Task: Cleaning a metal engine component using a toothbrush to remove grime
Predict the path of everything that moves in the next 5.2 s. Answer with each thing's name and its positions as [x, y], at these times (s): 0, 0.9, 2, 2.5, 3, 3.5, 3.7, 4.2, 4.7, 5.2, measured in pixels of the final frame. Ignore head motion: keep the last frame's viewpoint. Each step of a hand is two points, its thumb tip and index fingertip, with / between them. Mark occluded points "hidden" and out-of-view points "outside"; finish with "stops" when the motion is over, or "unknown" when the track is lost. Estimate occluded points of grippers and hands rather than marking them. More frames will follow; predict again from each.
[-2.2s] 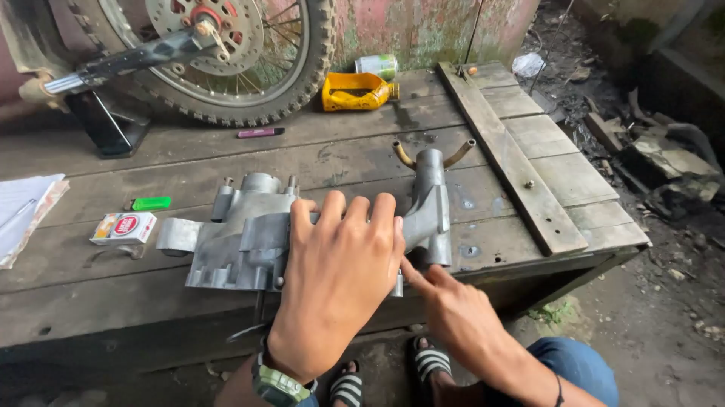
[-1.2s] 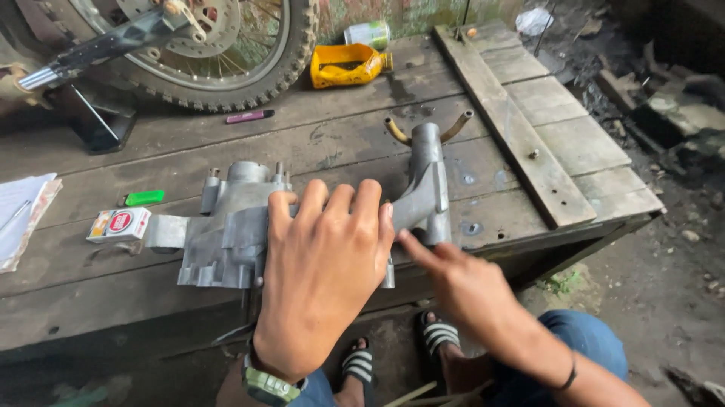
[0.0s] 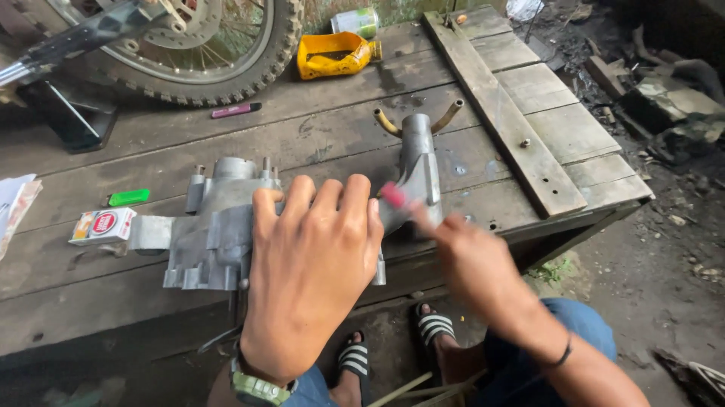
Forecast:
pink toothbrush: [415, 210] [424, 212] [414, 215] [429, 199] [444, 183] [428, 200] [421, 206] [418, 206] [423, 199] [428, 191]
right hand: [452, 252]/[411, 202] [466, 253]/[423, 201] [451, 254]/[419, 211] [433, 280]/[396, 233] [477, 224]/[446, 177] [434, 280]/[395, 231] [461, 247]/[424, 202] [457, 245]/[419, 201] [429, 282]/[383, 232] [465, 236]/[431, 186]

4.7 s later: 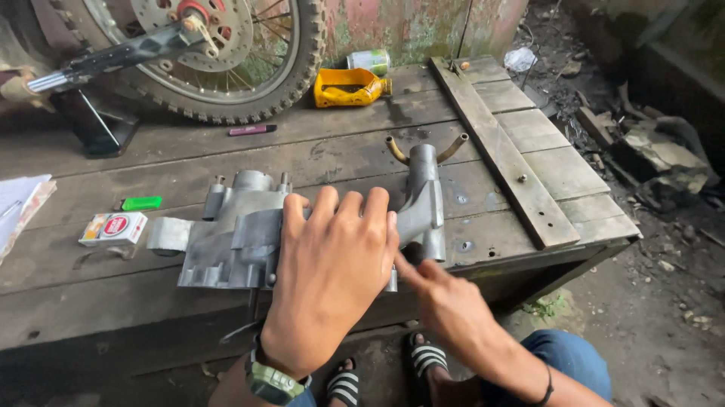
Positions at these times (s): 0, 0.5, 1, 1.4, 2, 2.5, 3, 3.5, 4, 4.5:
pink toothbrush: [429, 220] [434, 213] [428, 218] [423, 222] [424, 222] [399, 258] [428, 221] [413, 240] [492, 135] [462, 121]
right hand: [432, 300]/[389, 249] [467, 257]/[437, 208] [433, 292]/[395, 244] [461, 260]/[428, 215] [458, 258]/[427, 216] [432, 299]/[395, 254] [460, 260]/[431, 215] [445, 271]/[411, 230] [464, 164]/[478, 146] [447, 143]/[452, 148]

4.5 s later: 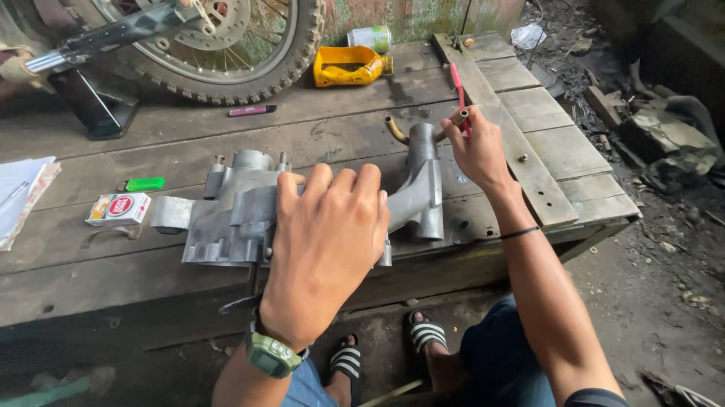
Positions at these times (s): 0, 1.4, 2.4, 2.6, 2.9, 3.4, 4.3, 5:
pink toothbrush: [462, 99] [482, 109] [463, 193] [457, 212] [406, 246] [431, 227] [430, 234] [436, 231]
grey metal engine casing: [274, 211] [267, 216] [273, 222] [274, 221] [273, 219] [267, 218] [267, 237] [268, 253]
left hand: [381, 198]/[368, 201] [365, 210]/[365, 212] [368, 213]/[366, 223] [371, 217]/[368, 221] [379, 214]/[370, 217] [374, 209]/[360, 217] [375, 218]/[362, 231] [374, 226]/[368, 234]
right hand: [446, 122]/[452, 127] [463, 137]/[474, 143] [475, 218]/[468, 195] [461, 231]/[463, 222] [430, 278]/[414, 255] [445, 248]/[440, 243] [442, 253]/[437, 241] [449, 250]/[445, 237]

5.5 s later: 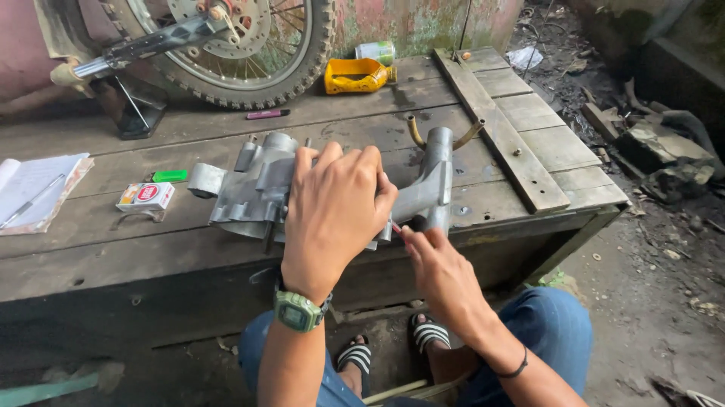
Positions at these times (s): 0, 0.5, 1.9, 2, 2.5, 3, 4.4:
pink toothbrush: [400, 232] [437, 204] [411, 218] [402, 225] [431, 205] [400, 227] [422, 215]
right hand: [408, 247]/[400, 233] [446, 221]/[440, 209] [426, 237]/[418, 223] [414, 247]/[407, 229] [441, 224]/[439, 212] [408, 247]/[400, 230] [432, 230]/[423, 214]

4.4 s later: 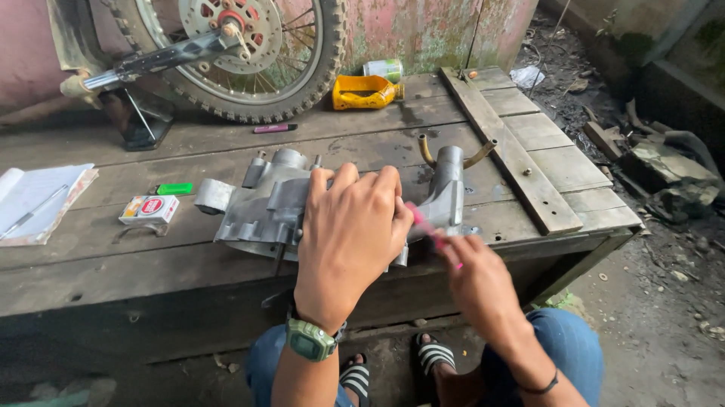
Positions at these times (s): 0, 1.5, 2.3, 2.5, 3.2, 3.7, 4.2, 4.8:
pink toothbrush: [434, 236] [419, 255] [419, 248] [423, 240] [420, 259] [432, 232] [416, 249] [433, 238]
right hand: [445, 252]/[435, 235] [422, 266]/[415, 248] [427, 260]/[418, 245] [434, 258]/[426, 241] [418, 272]/[412, 251] [441, 249]/[434, 234] [423, 263]/[416, 246] [442, 253]/[436, 242]

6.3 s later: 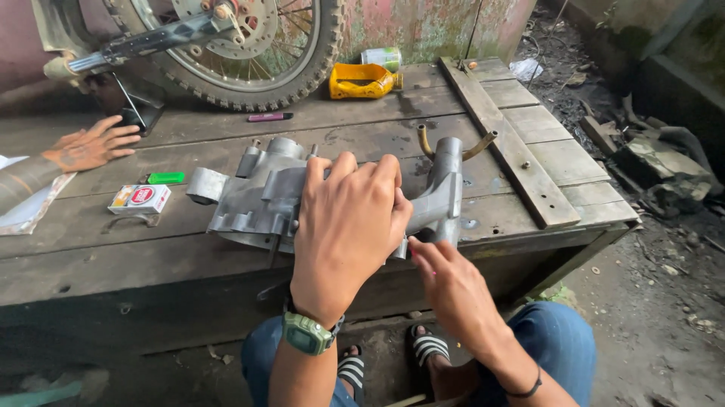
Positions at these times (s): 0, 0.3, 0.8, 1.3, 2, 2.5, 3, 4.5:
pink toothbrush: [416, 253] [420, 245] [439, 222] [541, 133] [497, 118] [499, 122] [502, 125] [447, 209]
right hand: [415, 263]/[410, 242] [426, 258]/[417, 238] [452, 237]/[440, 223] [512, 153]/[515, 144] [481, 138]/[477, 146] [481, 136]/[476, 145] [493, 141]/[480, 143] [475, 250]/[450, 206]

